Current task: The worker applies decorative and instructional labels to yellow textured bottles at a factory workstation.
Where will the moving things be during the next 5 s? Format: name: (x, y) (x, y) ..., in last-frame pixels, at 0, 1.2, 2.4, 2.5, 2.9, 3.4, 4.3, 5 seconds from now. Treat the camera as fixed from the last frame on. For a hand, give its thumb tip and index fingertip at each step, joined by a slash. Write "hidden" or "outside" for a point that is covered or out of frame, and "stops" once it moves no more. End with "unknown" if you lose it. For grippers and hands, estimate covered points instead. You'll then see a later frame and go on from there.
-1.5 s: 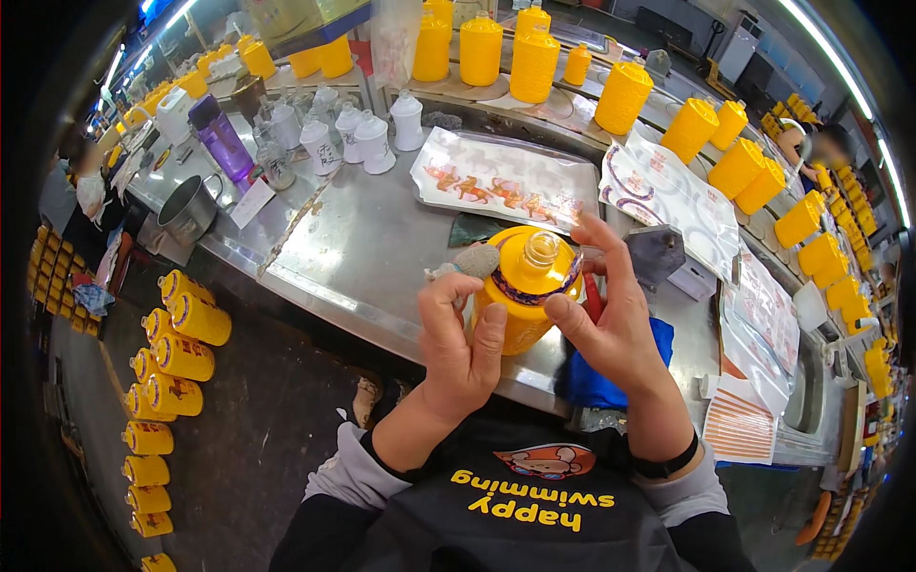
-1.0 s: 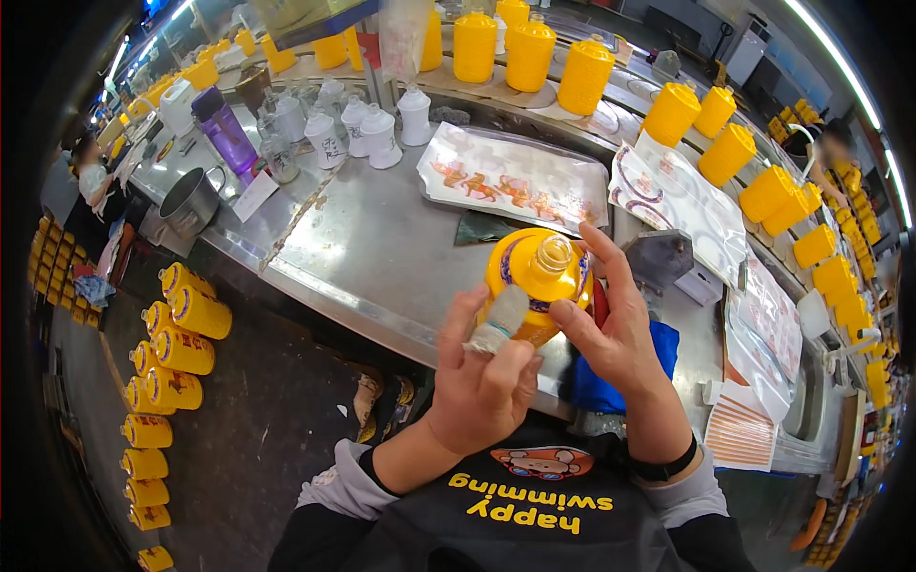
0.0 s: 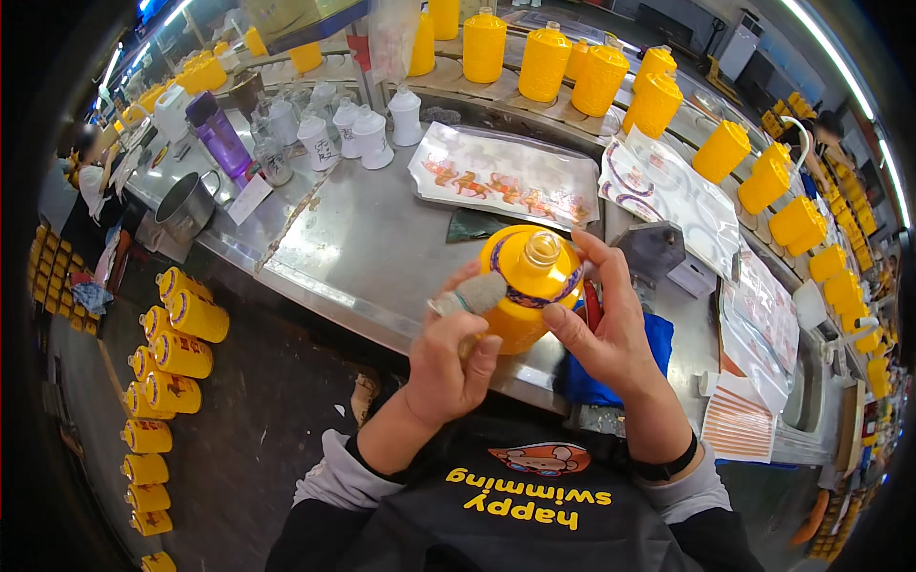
purple patterned ring decal: (530, 300) (537, 311) (549, 314) stops
red squeegee: (591, 302) (597, 313) (610, 322) (609, 319) (603, 307) stops
left hand: (502, 338)/(481, 318) (498, 299)/(473, 262) (523, 306)/(483, 268) (526, 305)/(484, 267) (531, 309)/(486, 269) (529, 328)/(493, 302) (514, 278)/(502, 237) (526, 309)/(496, 264)
right hand: (543, 312)/(579, 238) (555, 317)/(568, 254) (576, 326)/(588, 273) (589, 315)/(589, 276) (553, 325)/(576, 248) (563, 314)/(573, 250) (565, 316)/(582, 249) (557, 318)/(578, 251)

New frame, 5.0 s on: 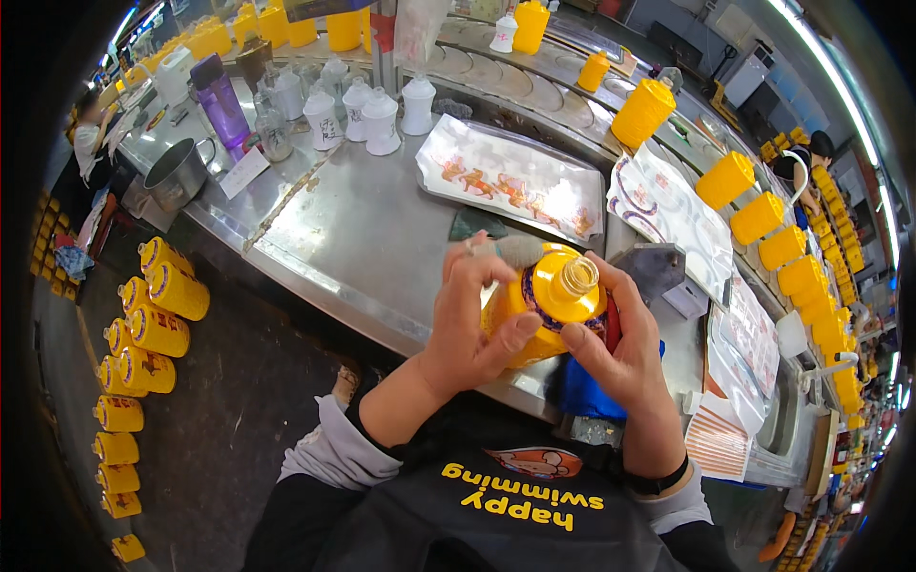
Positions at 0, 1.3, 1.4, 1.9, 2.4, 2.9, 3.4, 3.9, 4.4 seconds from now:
red squeegee: (611, 322) (614, 324) (614, 324) (612, 323) (611, 321) (610, 323) (653, 306) (616, 318) (616, 346)
left hand: (534, 319)/(507, 269) (531, 247)/(529, 219) (531, 250)/(534, 224) (522, 268)/(527, 231) (525, 316)/(508, 257) (539, 325)/(517, 254) (544, 324)/(526, 245) (549, 330)/(527, 256) (562, 352)/(519, 270)

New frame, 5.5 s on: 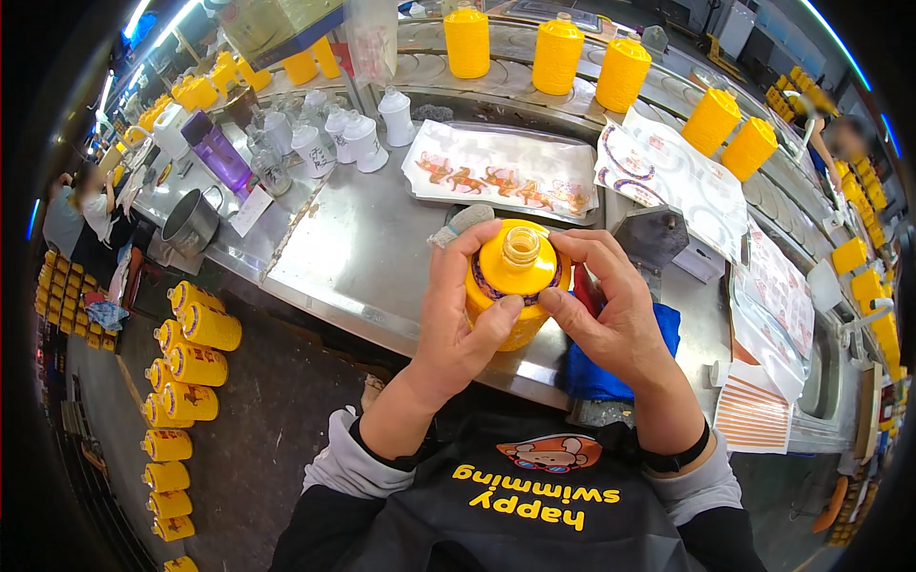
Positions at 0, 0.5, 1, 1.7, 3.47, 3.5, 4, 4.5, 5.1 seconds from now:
yellow textured bottle: (514, 285) (512, 285) (513, 285) (511, 285) (510, 284) (510, 285) (517, 272) (513, 289) (516, 264)
red squeegee: (581, 286) (580, 293) (581, 277) (578, 284) hidden hidden (575, 304) (571, 301) (571, 295)
left hand: (512, 303)/(489, 230) (478, 278)/(483, 228) (480, 279)/(485, 228) (509, 298)/(482, 231) (504, 304)/(473, 260) (508, 301)/(476, 256) (525, 360)/(514, 342) (477, 204)/(493, 208) (576, 354)/(563, 297)
right hand: (544, 296)/(556, 247) (530, 305)/(556, 247) (555, 293)/(561, 248) (549, 291)/(553, 247) (555, 290)/(555, 247) (555, 290)/(555, 247) (525, 328)/(555, 241) (518, 338)/(567, 207) (515, 334)/(573, 203)

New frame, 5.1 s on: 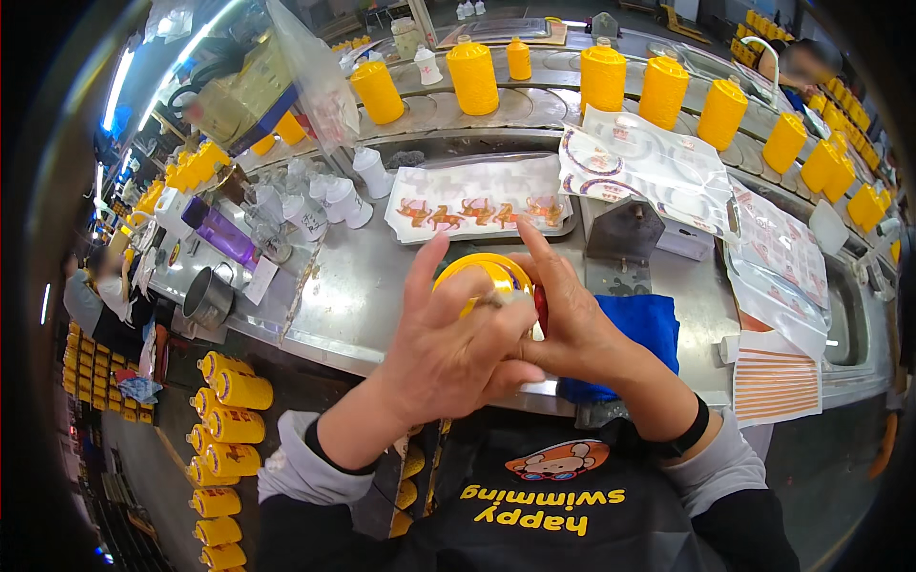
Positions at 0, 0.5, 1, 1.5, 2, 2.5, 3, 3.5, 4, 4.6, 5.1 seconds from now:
yellow textured bottle: (484, 290) (482, 311) (485, 309) (487, 319) (500, 298) (626, 308) (655, 293) (625, 296) stops
purple patterned ring decal: (491, 326) (487, 325) (491, 317) (499, 329) (496, 273) (570, 248) (637, 225) (622, 222) (625, 228) (631, 238) (632, 233)
red squeegee: (541, 307) (543, 310) (545, 310) (548, 320) (562, 318) (672, 332) (695, 336) (668, 349) (671, 354) stops
left hand: (543, 363)/(522, 313) (402, 255)/(427, 246) (505, 385)/(471, 352) (450, 232)/(462, 222) (493, 331)/(469, 250) (596, 251)/(625, 260) (615, 332)/(571, 253) (609, 383)/(598, 292) (519, 229)/(540, 206) (428, 206)/(414, 193) (396, 211)/(380, 215)
right hand: (498, 353)/(524, 221) (498, 356)/(525, 230) (496, 349)/(526, 226) (502, 358)/(528, 236) (537, 351)/(539, 265) (652, 340)/(650, 284) (680, 354)/(684, 294) (642, 372)/(660, 291) (649, 371)/(663, 299) (654, 378)/(662, 308) (659, 368)/(662, 305)

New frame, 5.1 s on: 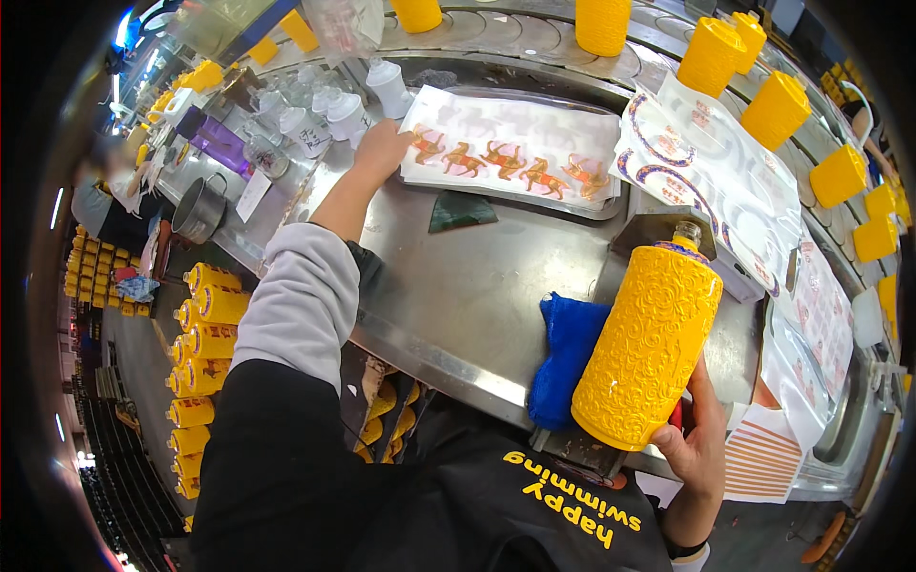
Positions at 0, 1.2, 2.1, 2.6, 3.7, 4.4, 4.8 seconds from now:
red squeegee: (676, 418) (676, 415) hidden hidden (708, 372) (710, 365) (700, 380)
orange horse decal: (425, 146) (397, 115) (760, 192) (764, 196) (681, 334) stops
left hand: (413, 136)/(396, 137) (387, 111)/(385, 117) (662, 200)/(673, 166) (614, 302)/(627, 244) (657, 293)/(639, 231) (665, 324)/(635, 233) (656, 322)/(633, 234)
right hand: (655, 434)/(686, 344) (654, 426)/(698, 341) (770, 200)/(774, 200) (765, 195)/(771, 198) (686, 351)/(696, 352) (676, 350)/(696, 347) (688, 346)/(697, 342)

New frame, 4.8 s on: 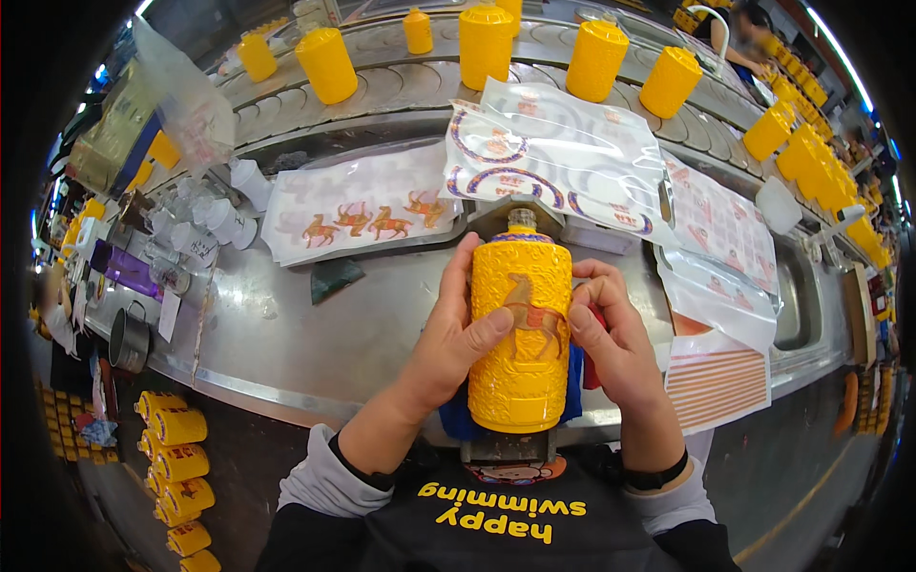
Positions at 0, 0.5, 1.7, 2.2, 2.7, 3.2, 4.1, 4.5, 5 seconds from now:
red squeegee: (593, 343) (589, 339) (589, 331) (588, 330) (585, 343) (576, 343) (578, 355) (579, 352) (592, 335)
right hand: (564, 319)/(575, 311) (553, 325)/(574, 312) (551, 325)/(575, 314) (550, 323)/(573, 313) (559, 321)/(569, 310) (549, 311)/(562, 288) (558, 308)/(559, 286) (585, 328)/(588, 295) (589, 307)/(601, 291)

